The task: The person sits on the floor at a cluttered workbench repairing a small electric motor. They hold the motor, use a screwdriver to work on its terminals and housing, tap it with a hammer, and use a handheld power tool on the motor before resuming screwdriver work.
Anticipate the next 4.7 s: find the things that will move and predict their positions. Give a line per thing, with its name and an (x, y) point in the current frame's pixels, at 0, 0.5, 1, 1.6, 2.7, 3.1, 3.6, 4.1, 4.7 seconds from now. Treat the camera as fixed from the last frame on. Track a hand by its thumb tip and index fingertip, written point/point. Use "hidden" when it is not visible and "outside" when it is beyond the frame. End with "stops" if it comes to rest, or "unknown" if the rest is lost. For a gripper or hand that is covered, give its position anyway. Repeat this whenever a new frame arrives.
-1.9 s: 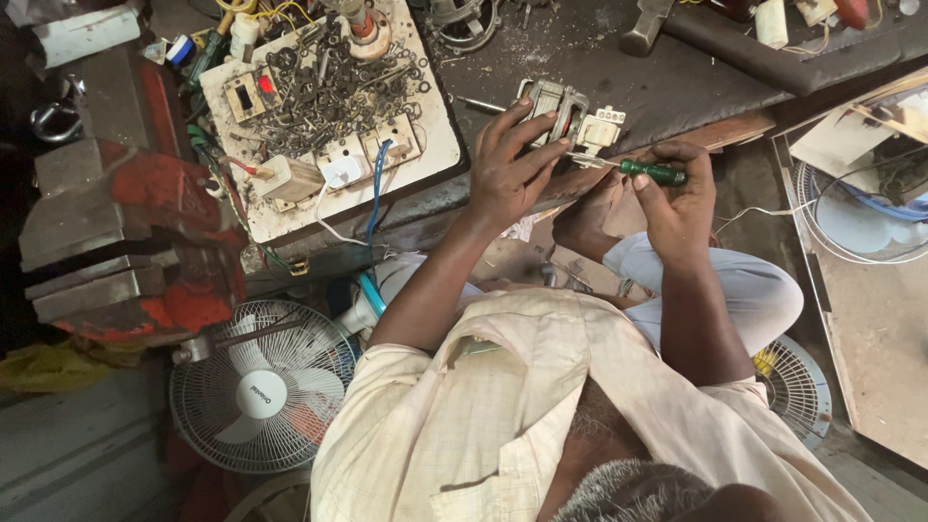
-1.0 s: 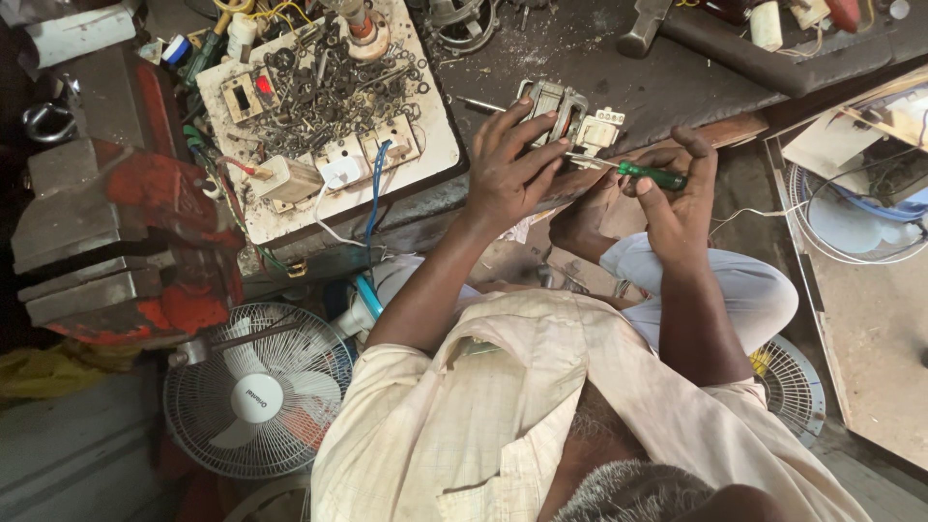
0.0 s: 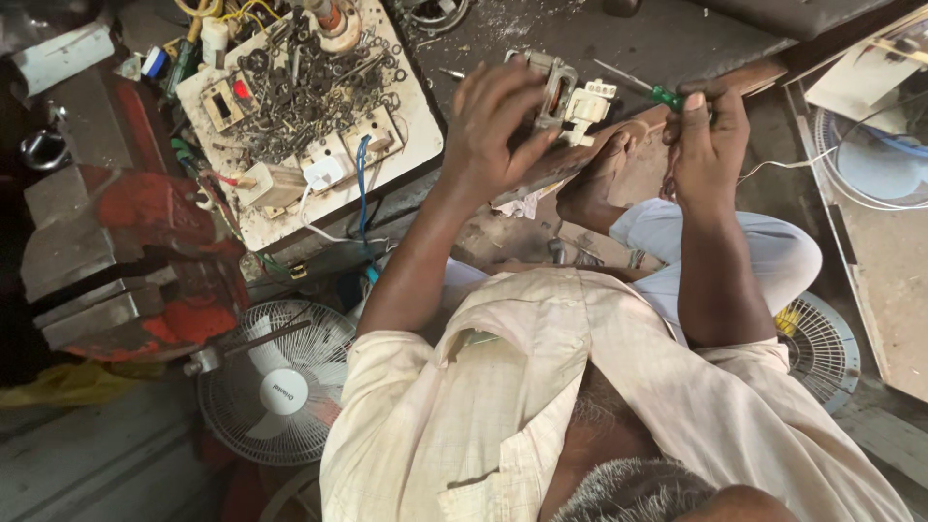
green-handled screwdriver: (657, 93) (629, 92) (630, 91) (629, 91) (630, 82) stops
left hand: (555, 129)/(540, 88) (586, 107)/(564, 51) (586, 106)/(565, 54) (586, 105)/(566, 55) (585, 110)/(558, 27) (585, 121)/(561, 48) (585, 118)/(560, 47) (587, 121)/(563, 50) (584, 127)/(561, 50)
right hand: (699, 92)/(690, 92) (668, 90)/(658, 93) (667, 90)/(657, 92) (665, 93)/(661, 93) (662, 76)/(684, 49) (650, 81)/(684, 41) (650, 83)/(690, 42) (651, 89)/(688, 47) (653, 79)/(701, 36)

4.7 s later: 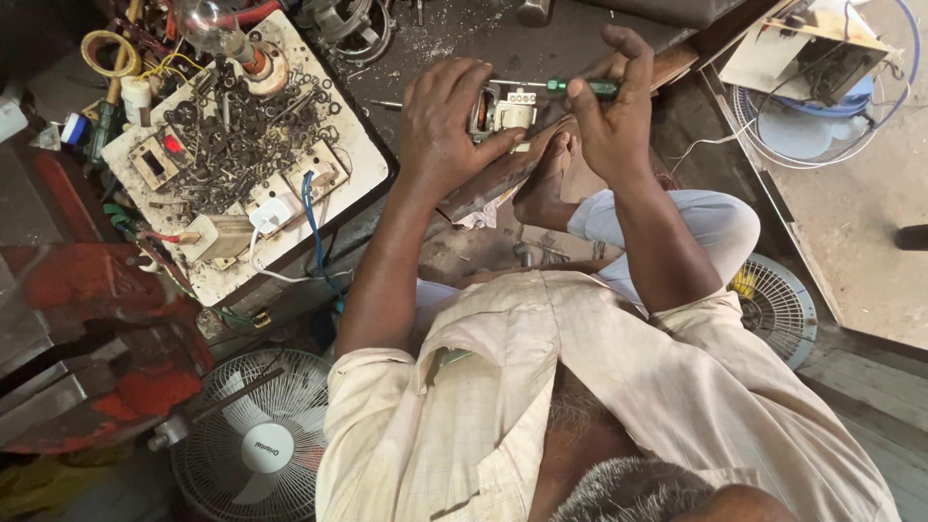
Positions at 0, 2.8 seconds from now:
small electric motor with white terminal block: (481, 113) (470, 89)
green-handled screwdriver: (554, 86) (532, 135)
left hand: (519, 135)/(483, 67) (487, 72)/(466, 42)
right hand: (574, 83)/(608, 39) (551, 136)/(572, 92)

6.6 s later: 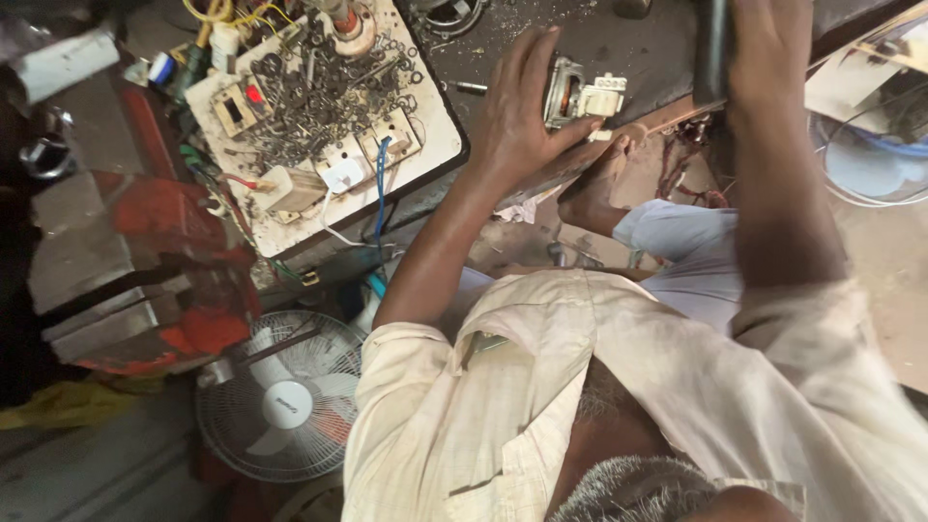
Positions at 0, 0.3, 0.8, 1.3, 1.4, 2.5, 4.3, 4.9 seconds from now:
small electric motor with white terminal block: (568, 94) (571, 100) (571, 99) (570, 100) (571, 98) (564, 101) (564, 109) (559, 112)
green-handled screwdriver: hidden (732, 130) (686, 88) (694, 86) (697, 85) (668, 96) (635, 5) (685, 124)
hammer with dark handle: (712, 22) (703, 120) (646, 110) (655, 105) (658, 102) (635, 117) outside hidden
left hand: (596, 121)/(549, 30) (591, 129)/(540, 54) (598, 126)/(536, 53) (598, 124)/(534, 50) (596, 123)/(532, 50) (588, 121)/(530, 49) (581, 138)/(550, 56) (576, 143)/(536, 55)
right hand: outside (715, 126)/(689, 108) (654, 94)/(650, 49) (661, 95)/(656, 57) (661, 93)/(660, 48) (640, 108)/(633, 64) (644, 15)/(647, 2) (679, 138)/(691, 118)

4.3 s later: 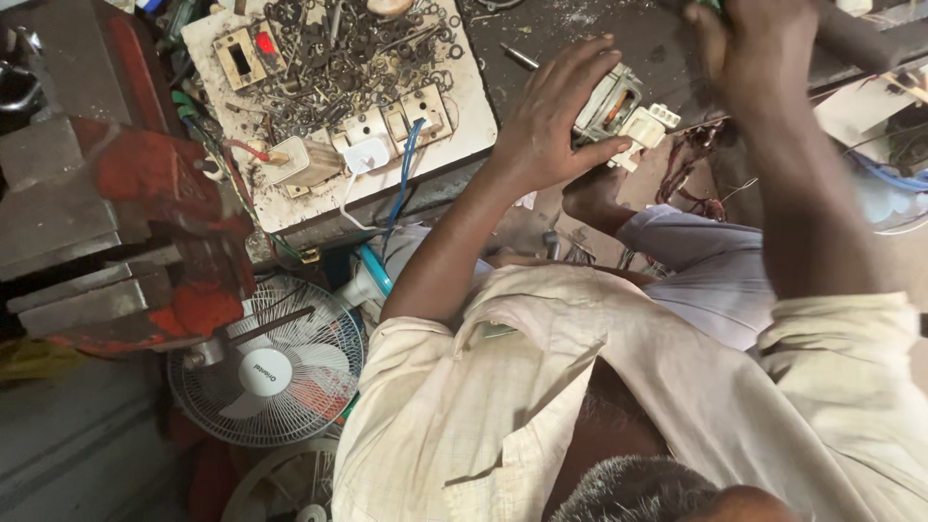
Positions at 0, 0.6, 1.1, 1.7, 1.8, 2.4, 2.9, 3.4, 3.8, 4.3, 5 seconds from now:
green-handled screwdriver: (708, 4) (732, 143) (705, 147) (683, 127) (682, 125) (679, 126) (683, 123) (687, 115) (689, 113) (687, 115) (679, 121)
left hand: (625, 144)/(611, 50) (619, 148)/(598, 47) (616, 146)/(600, 47) (616, 147)/(598, 50) (615, 147)/(598, 49) (615, 147)/(600, 49) (615, 146)/(599, 49) (615, 143)/(601, 45) (614, 142)/(593, 44) (613, 141)/(597, 45) (617, 143)/(602, 46)
right hand: (715, 17)/(722, 4) (723, 156)/(740, 138) (702, 162)/(717, 149) (684, 142)/(696, 128) (681, 140)/(695, 127) (681, 142)/(692, 128) (674, 134)/(691, 122) (686, 125)/(701, 115) (688, 120)/(707, 110) (680, 130)/(701, 115) (684, 119)/(681, 131)

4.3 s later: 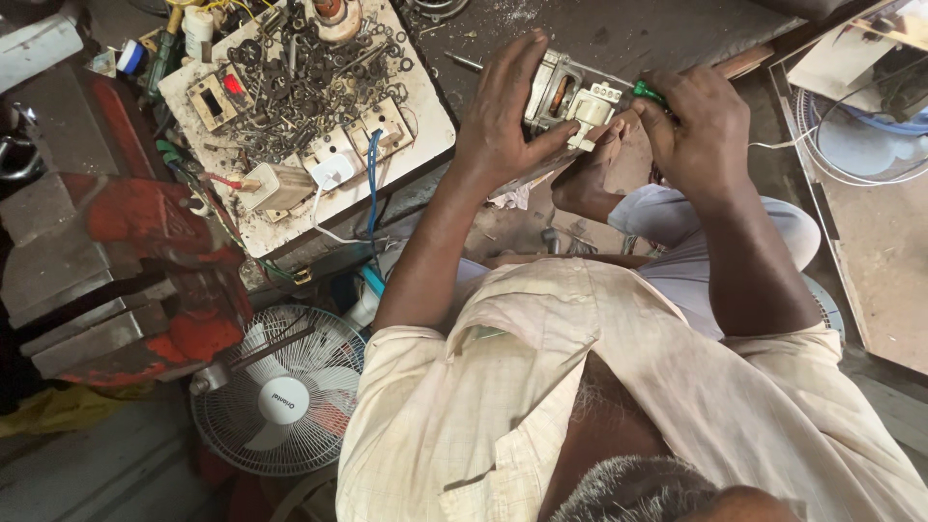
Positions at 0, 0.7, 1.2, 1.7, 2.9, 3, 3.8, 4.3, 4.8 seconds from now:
green-handled screwdriver: (639, 88) (635, 96) (644, 86) (650, 87) (615, 163) stops
right hand: (637, 104)/(653, 86) (638, 93)/(639, 105) (650, 99)/(659, 84) (658, 95)/(661, 89) (611, 173)/(620, 162) (616, 174)/(621, 162) (607, 170)/(626, 160) stops

